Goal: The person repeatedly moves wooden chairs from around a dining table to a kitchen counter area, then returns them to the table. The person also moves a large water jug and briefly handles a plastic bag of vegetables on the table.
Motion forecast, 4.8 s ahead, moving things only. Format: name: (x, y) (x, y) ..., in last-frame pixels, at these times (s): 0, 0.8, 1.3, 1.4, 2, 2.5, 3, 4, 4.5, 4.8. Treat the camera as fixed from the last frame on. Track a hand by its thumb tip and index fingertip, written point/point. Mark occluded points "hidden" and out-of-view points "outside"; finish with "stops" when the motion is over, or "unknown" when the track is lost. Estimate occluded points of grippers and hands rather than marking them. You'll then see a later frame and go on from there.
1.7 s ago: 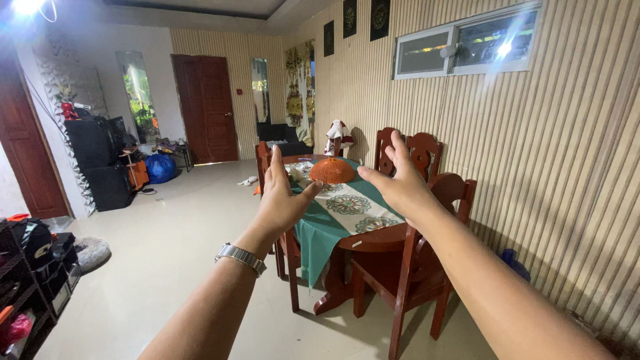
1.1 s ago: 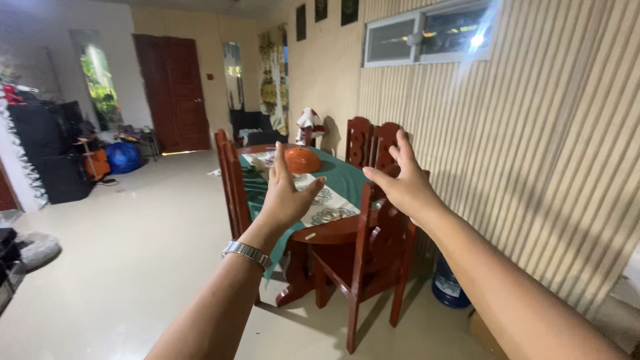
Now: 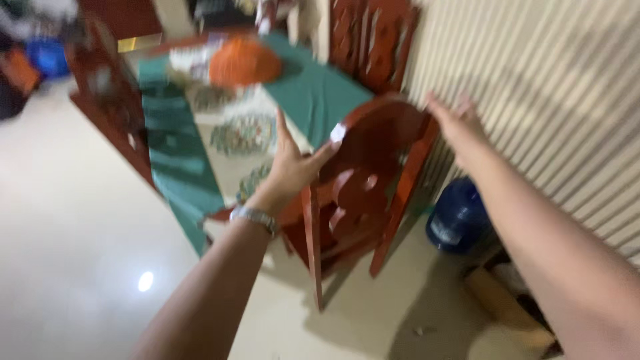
red-brown carved wooden chair: (352, 200) (354, 239) (370, 262) (374, 273) outside outside outside hidden hidden hidden
left hand: (335, 144)/(273, 105) (300, 204)/(299, 212) (304, 232)/(305, 246) (305, 248)/(305, 259) outside outside outside unknown
right hand: (423, 91)/(464, 93) (434, 144)/(429, 154) (468, 167)/(461, 175) (475, 176)/(467, 184) (600, 284)/(585, 285) outside outside unknown

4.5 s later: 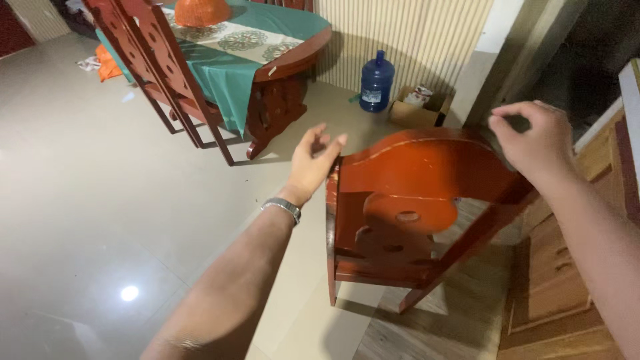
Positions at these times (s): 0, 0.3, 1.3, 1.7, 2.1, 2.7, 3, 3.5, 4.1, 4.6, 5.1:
red-brown carved wooden chair: (182, 78) (182, 78) (182, 78) (182, 78) (182, 78) (192, 59) (184, 55) (178, 62) (159, 78) (136, 100) (115, 123)
left hand: (343, 142)/(325, 125) (251, 84)/(236, 69) (182, 7)/(171, 1) (171, 8)/(161, 8) (170, 10)/(162, 11) (159, 3)/(160, 10) (158, 1)/(162, 6) (154, 12)/(160, 12) (132, 30)/(133, 30) (103, 49)/(107, 48) (63, 65)/(76, 65)
right hand: (494, 119)/(498, 120) (353, 65)/(369, 49) (236, 11)/outside (206, 7)/outside (190, 13)/(206, 1) (184, 17)/(198, 28) (166, 10)/(193, 17) (167, 20)/(192, 17) (137, 31)/(161, 29) (109, 51)/(135, 48) (92, 70)/(112, 73)

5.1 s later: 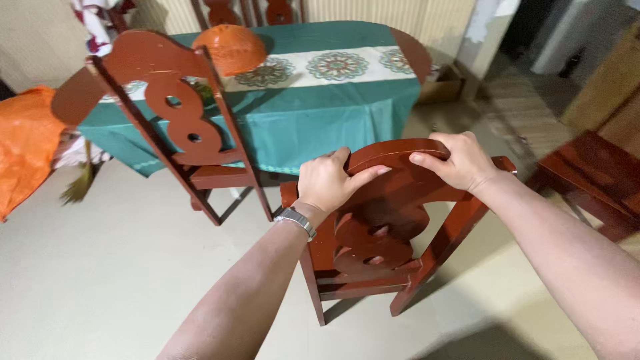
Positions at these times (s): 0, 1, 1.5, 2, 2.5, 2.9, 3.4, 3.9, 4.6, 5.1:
red-brown carved wooden chair: (378, 235) (628, 305) outside outside outside outside outside outside outside outside
left hand: (384, 174)/(344, 170) outside outside outside outside outside outside outside outside outside
right hand: (412, 160)/(424, 152) outside outside outside outside outside outside outside outside outside

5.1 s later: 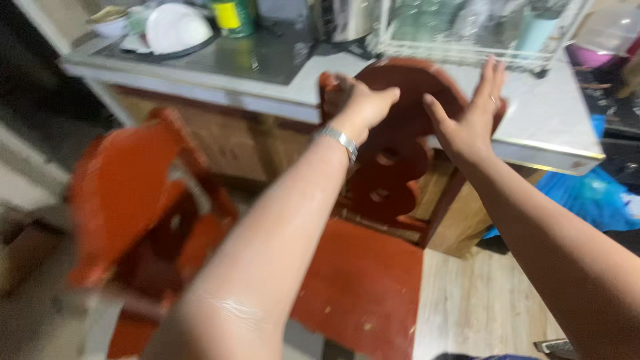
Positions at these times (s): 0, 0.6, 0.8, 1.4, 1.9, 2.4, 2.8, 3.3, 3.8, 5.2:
red-brown carved wooden chair: (155, 230) (155, 230) (215, 289) (239, 263) (239, 227) (230, 188) (238, 189) (244, 216) (244, 216) hidden
left hand: (398, 92)/(331, 73) (47, 158)/(69, 153) (68, 209)/(119, 203) (185, 178)/(215, 179) (181, 117)/(197, 112) (231, 116)/(242, 118) (246, 122)/(255, 126) (52, 171)/(118, 172) unknown
right hand: (427, 103)/(494, 59) (77, 251)/(149, 182) (99, 259)/(158, 185) (197, 181)/(223, 136) (204, 129)/(211, 110) (246, 120)/(242, 107) (269, 128)/(261, 98) (143, 147)/(128, 77) outside unknown

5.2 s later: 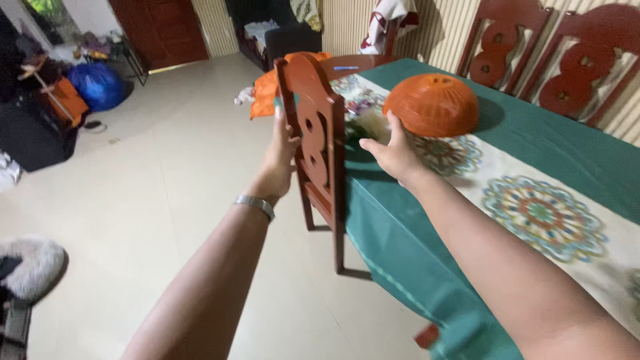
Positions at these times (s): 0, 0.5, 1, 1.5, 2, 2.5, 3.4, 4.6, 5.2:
red-brown carved wooden chair: (315, 150) (315, 150) (315, 150) (315, 150) (356, 208) (345, 212) (328, 213) (289, 252) (273, 288)
left hand: (279, 114)/(290, 123) (277, 84)/(289, 91) (296, 73)/(281, 62) (304, 84)/(306, 80) (298, 99)/(309, 108) (282, 98)/(294, 108) (235, 100)/(252, 107) (118, 173)/(150, 183) (27, 281)/(77, 269)
right hand: (362, 143)/(389, 111) (341, 111)/(386, 95) (340, 103)/(371, 85) (331, 127)/(364, 129) (391, 168)/(407, 172) (393, 163)/(410, 171) (382, 150)/(403, 160) (360, 175)/(354, 172) (373, 204)/(345, 207)

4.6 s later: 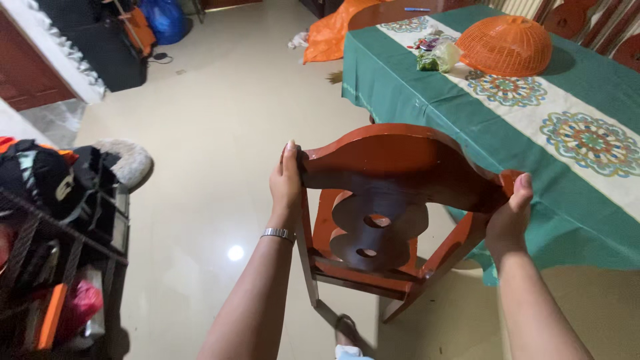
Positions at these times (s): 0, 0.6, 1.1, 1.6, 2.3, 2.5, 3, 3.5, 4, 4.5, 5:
red-brown carved wooden chair: (374, 228) (373, 275) (392, 320) (429, 356) outside outside outside outside outside outside outside
left hand: (290, 145)/(305, 155) (266, 239)/(278, 230) outside/(305, 331) outside outside outside unknown
right hand: (531, 179)/(504, 170) (548, 212)/(504, 208) (595, 234)/(529, 222) (624, 234)/(540, 210) outside/(563, 232) outside outside outside unknown

